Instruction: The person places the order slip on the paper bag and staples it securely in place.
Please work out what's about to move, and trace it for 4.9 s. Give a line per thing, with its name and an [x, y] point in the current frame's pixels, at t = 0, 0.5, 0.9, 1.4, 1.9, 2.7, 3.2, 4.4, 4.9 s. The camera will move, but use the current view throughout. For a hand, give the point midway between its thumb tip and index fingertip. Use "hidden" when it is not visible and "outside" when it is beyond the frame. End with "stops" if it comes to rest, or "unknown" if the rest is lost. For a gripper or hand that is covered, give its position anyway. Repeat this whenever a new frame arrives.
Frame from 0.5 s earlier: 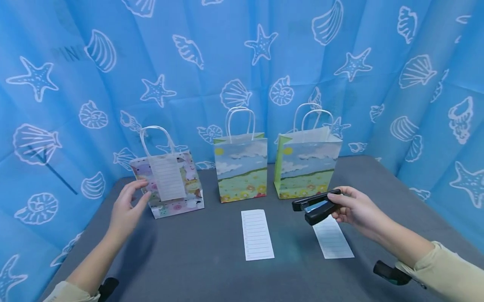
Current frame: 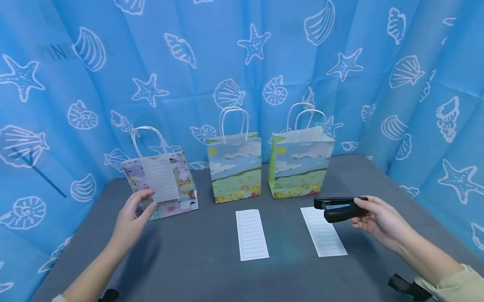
black stapler: [340, 208] [358, 216] [363, 220] [365, 215] [367, 216] [368, 208] [372, 207] [364, 216] [360, 218]
left hand: [160, 196] [167, 200] [167, 202] [175, 200] [189, 204] [225, 215] [241, 214] stops
right hand: [358, 200] [374, 209] [379, 213] [377, 214] [387, 216] [382, 205] [380, 207] [370, 221] [366, 221]

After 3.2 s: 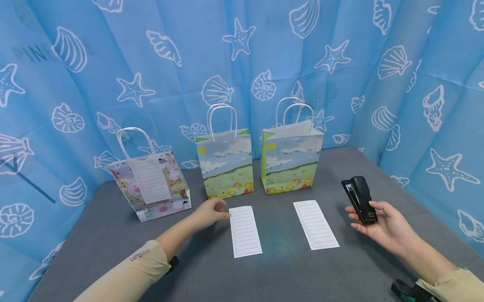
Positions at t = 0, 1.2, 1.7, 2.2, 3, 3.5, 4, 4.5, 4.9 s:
black stapler: [360, 200] [354, 208] [350, 211] stops
white lined order slip: [245, 231] [245, 231] [245, 231] [245, 230] [245, 229] [246, 229] [244, 226] [240, 210] [235, 188]
left hand: [233, 211] [235, 214] [235, 214] [238, 215] [237, 217] [237, 217] [235, 211] [229, 196] [226, 177]
right hand: [368, 199] [361, 213] [356, 213] [350, 200] [277, 205] [256, 207] [251, 208] [248, 191] [246, 172]

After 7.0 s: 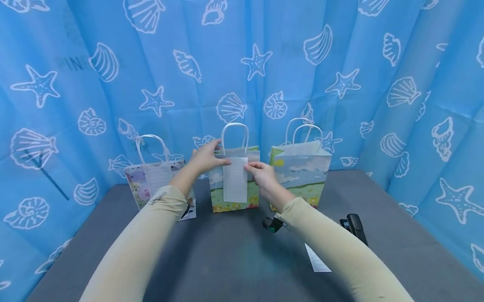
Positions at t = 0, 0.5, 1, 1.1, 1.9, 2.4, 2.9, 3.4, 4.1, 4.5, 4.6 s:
meadow-print paper bag: [234, 180] [237, 185] [238, 186] [238, 186] [236, 191] stops
left hand: [232, 149] [237, 160] [238, 162] [238, 163] [235, 165] stops
right hand: [249, 165] [249, 166] [251, 166] [252, 166] [249, 160] [249, 162] [250, 161] [299, 178] [360, 231] unknown

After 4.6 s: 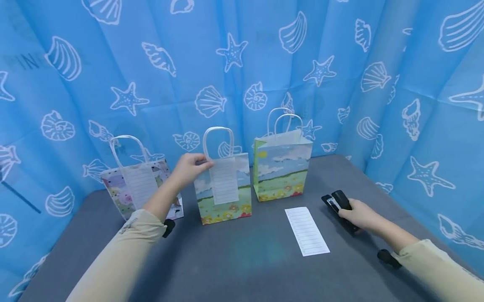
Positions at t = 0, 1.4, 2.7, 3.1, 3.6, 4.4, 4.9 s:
black stapler: hidden [272, 170] [228, 140] [226, 143] [221, 140] [222, 144] [222, 144]

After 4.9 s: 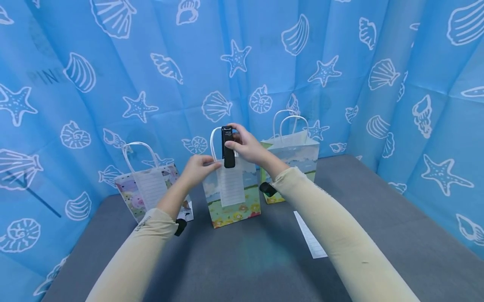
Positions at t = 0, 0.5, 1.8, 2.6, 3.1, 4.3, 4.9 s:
black stapler: [228, 147] [229, 147] [225, 147] [225, 148] [251, 130] [334, 178] [356, 191]
white lined order slip: [231, 184] [231, 185] [230, 186] [228, 186] [227, 183] [222, 177] [222, 177]
meadow-print paper bag: [231, 191] [232, 192] [231, 193] [228, 192] [227, 190] [222, 184] [222, 184]
left hand: [226, 163] [231, 151] [232, 163] [226, 162] [224, 163] [202, 154] [195, 173]
right hand: [232, 132] [231, 133] [228, 149] [229, 145] [260, 130] [346, 174] [367, 185]

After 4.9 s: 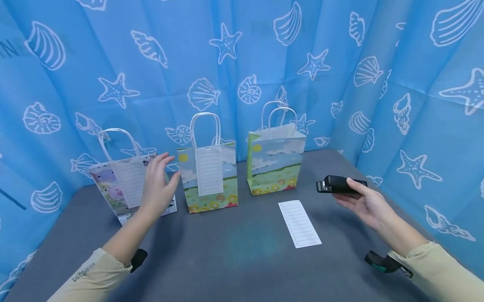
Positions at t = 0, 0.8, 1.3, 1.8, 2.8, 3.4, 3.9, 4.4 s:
black stapler: [341, 185] [349, 203] [351, 207] [350, 214] [346, 222] stops
left hand: [181, 165] [195, 177] [200, 182] [202, 184] [217, 186] [252, 202] [271, 212] [286, 211]
right hand: [350, 179] [358, 198] [362, 200] [361, 218] [330, 197] [305, 203] [303, 208] [302, 211]

